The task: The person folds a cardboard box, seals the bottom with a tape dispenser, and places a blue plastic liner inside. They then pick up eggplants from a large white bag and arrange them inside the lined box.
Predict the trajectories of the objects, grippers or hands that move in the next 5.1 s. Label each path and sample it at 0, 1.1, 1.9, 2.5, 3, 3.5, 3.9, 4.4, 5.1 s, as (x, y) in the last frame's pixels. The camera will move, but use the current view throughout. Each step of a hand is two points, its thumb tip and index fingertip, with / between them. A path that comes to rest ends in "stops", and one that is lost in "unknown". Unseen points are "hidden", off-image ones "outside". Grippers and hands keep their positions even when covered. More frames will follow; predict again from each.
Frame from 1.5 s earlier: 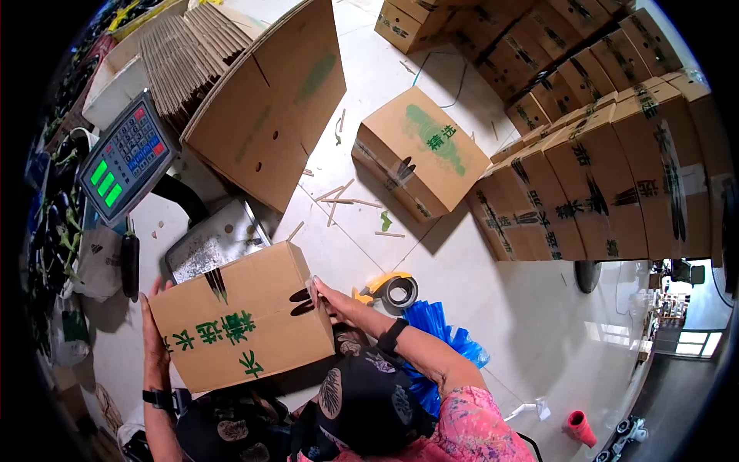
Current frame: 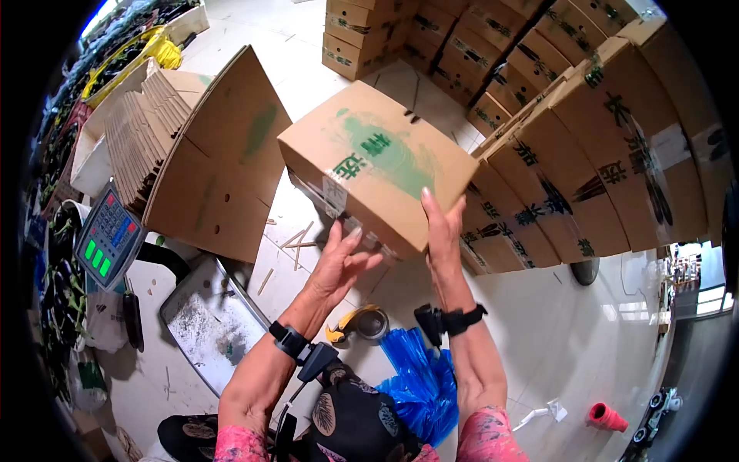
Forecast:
sealed cardboard box with green print: (376, 164) (379, 150) stops
foldable cardboard box with vent holes: (219, 162) (219, 162) (219, 162) (231, 160) (235, 164) (226, 180) (184, 294) (208, 353) (217, 354)
left hand: (353, 229)/(351, 216) (363, 177)/(320, 169) (319, 148)/(307, 131) (165, 199)/(154, 179) (178, 202)/(172, 184) (136, 263)/(132, 250) (97, 407)/(91, 399) (81, 372)/(77, 344) (79, 368)/(82, 325)
right hand: (425, 191)/(448, 183) (446, 190)/(436, 184) (444, 207)/(436, 201) (372, 279)/(364, 283) (337, 331)/(337, 332) (342, 315)/(346, 300) (190, 356)/(88, 323) (212, 446)/(213, 435) outside/(177, 424)

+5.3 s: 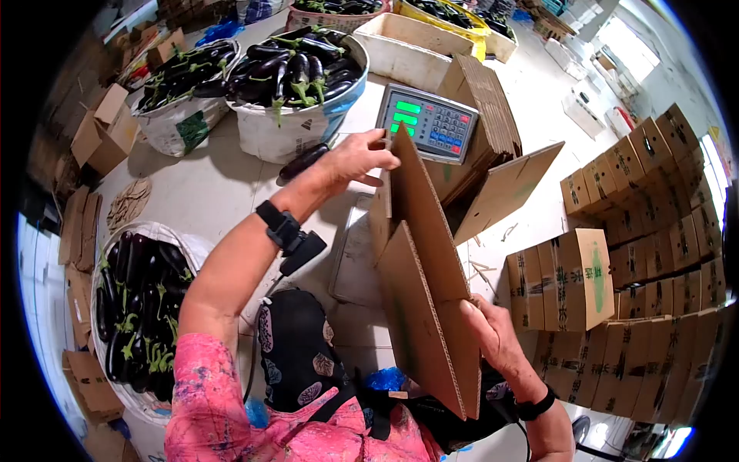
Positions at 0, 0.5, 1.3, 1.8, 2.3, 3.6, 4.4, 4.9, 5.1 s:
foldable cardboard box with vent holes: (427, 277) (408, 259) (398, 262) (407, 252) (414, 241) (402, 258) (405, 266) (405, 269) (399, 270)
left hand: (398, 161)/(402, 149) (363, 213)/(377, 168) (375, 241)/(373, 218) (344, 203)/(368, 210) (342, 184)/(358, 180) (374, 177)/(382, 174) (380, 188)/(376, 188) (387, 188)/(384, 192) (385, 187)/(381, 193)
right hand: (466, 306)/(457, 300) (514, 240)/(529, 231) (469, 258)/(479, 225) (407, 287)/(397, 244) (414, 267)/(396, 231) (424, 308)/(451, 256) (479, 270)/(487, 238) (484, 344)/(491, 336) (474, 350)/(478, 339)

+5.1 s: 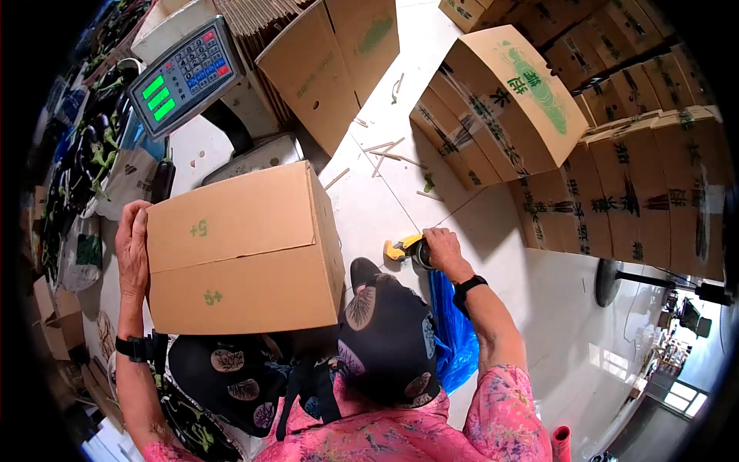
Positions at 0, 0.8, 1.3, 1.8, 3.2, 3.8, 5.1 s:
foldable cardboard box with vent holes: (242, 251) (229, 257) (212, 265) (202, 273) stops
yellow tape dispenser: (412, 251) (406, 178) (61, 281) (85, 295) (96, 305) (92, 309) (92, 311)
left hand: (142, 210)/(150, 213) (138, 217)/(143, 214) (135, 220)/(138, 214) (133, 222)/(137, 217) (107, 269)/(121, 274) (124, 269)/(129, 272) (122, 261)/(130, 259)
right hand: (430, 248)/(426, 233) (459, 163)/(427, 128) (171, 273)/(204, 153) (162, 294)/(145, 224) (172, 293)/(151, 230) (166, 295)/(142, 234) (165, 297)/(140, 238)

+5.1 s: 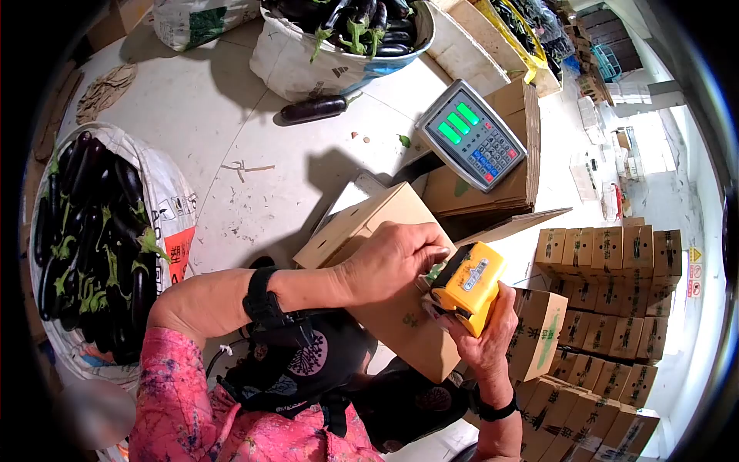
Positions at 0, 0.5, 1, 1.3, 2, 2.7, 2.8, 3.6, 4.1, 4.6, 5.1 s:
foldable cardboard box with vent holes: (385, 283) (385, 283) (385, 283) (380, 274) (369, 264) (393, 282) (398, 284) (457, 316) (477, 322) (473, 331) (467, 326)
yellow tape dispenser: (464, 288) (465, 295) (440, 289) (439, 286) (452, 290) (446, 283) (442, 282) (469, 361) (443, 346) (437, 358) (459, 345)
left hand: (445, 252)/(437, 252) (336, 152)/(332, 169) (321, 154)/(313, 168) (344, 211)/(336, 212) (354, 189)/(353, 190) (433, 197)/(423, 177) (427, 204)/(421, 173) (420, 204)/(419, 178) (429, 205)/(429, 178) (433, 208)/(429, 183) (423, 200)/(427, 176)
right hand: (440, 312)/(484, 280) (447, 327)/(490, 295) (429, 323)/(475, 288) (429, 315)/(471, 285) (428, 305)/(468, 282) (443, 310)/(476, 285) (445, 312)/(476, 286) (474, 382)/(497, 365) (439, 359)/(466, 345) (436, 372)/(457, 364) (446, 338)/(448, 329)

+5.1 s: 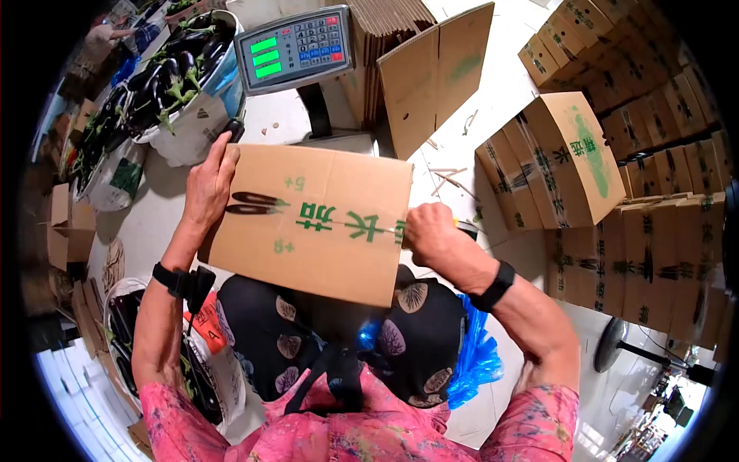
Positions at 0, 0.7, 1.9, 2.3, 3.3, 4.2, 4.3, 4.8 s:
foldable cardboard box with vent holes: (307, 222) (351, 204) (296, 180) (212, 302) (230, 262) (299, 246) (295, 254) (381, 310)
yellow tape dispenser: (462, 231) (483, 256) stops
left hand: (231, 151)/(228, 131) (236, 145)/(234, 132) (182, 163)/(194, 156) (186, 192)/(202, 181) (221, 209)/(234, 187) (251, 209)/(264, 217) (234, 214)/(246, 216) (191, 230)/(196, 222)
right hand: (422, 235)/(417, 223) (449, 208)/(442, 223) (398, 192)/(394, 194) (335, 271)/(331, 243) (351, 217)/(351, 206) (379, 211)/(391, 205) (391, 203)/(408, 197) (488, 359)/(494, 361)

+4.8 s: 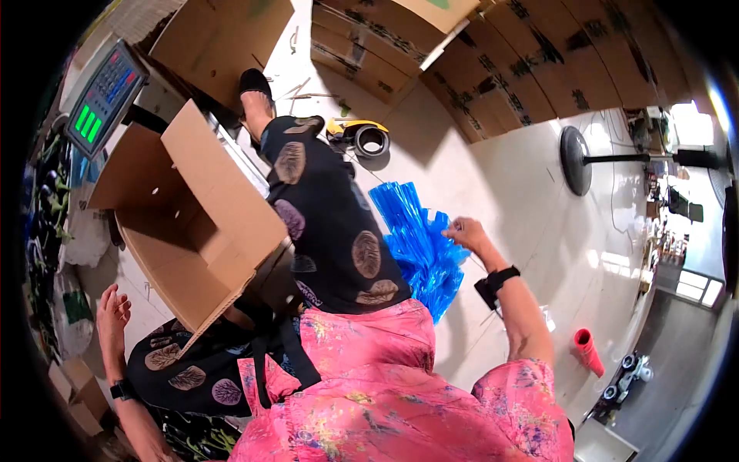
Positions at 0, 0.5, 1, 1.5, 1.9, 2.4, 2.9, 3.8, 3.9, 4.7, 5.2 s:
blue plastic liner bag: hidden (455, 243) (465, 207) (255, 188) (97, 216) (61, 214) (63, 258) (103, 235) (92, 237) (115, 214) (126, 210)
left hand: (112, 291)/(115, 283) (95, 277)/(97, 264) (404, 290)/(390, 205) (128, 115)/(143, 96) unknown
right hand: (442, 233)/(451, 231) (450, 250)/(455, 255) (462, 227)/(454, 212) (389, 300)/(402, 248) (324, 275)/(295, 248) (164, 210)/(162, 208) (83, 209)/(59, 130) (114, 228)/(126, 218) (149, 301)/(159, 273) (136, 211)/(131, 187) (155, 168)/(154, 168)

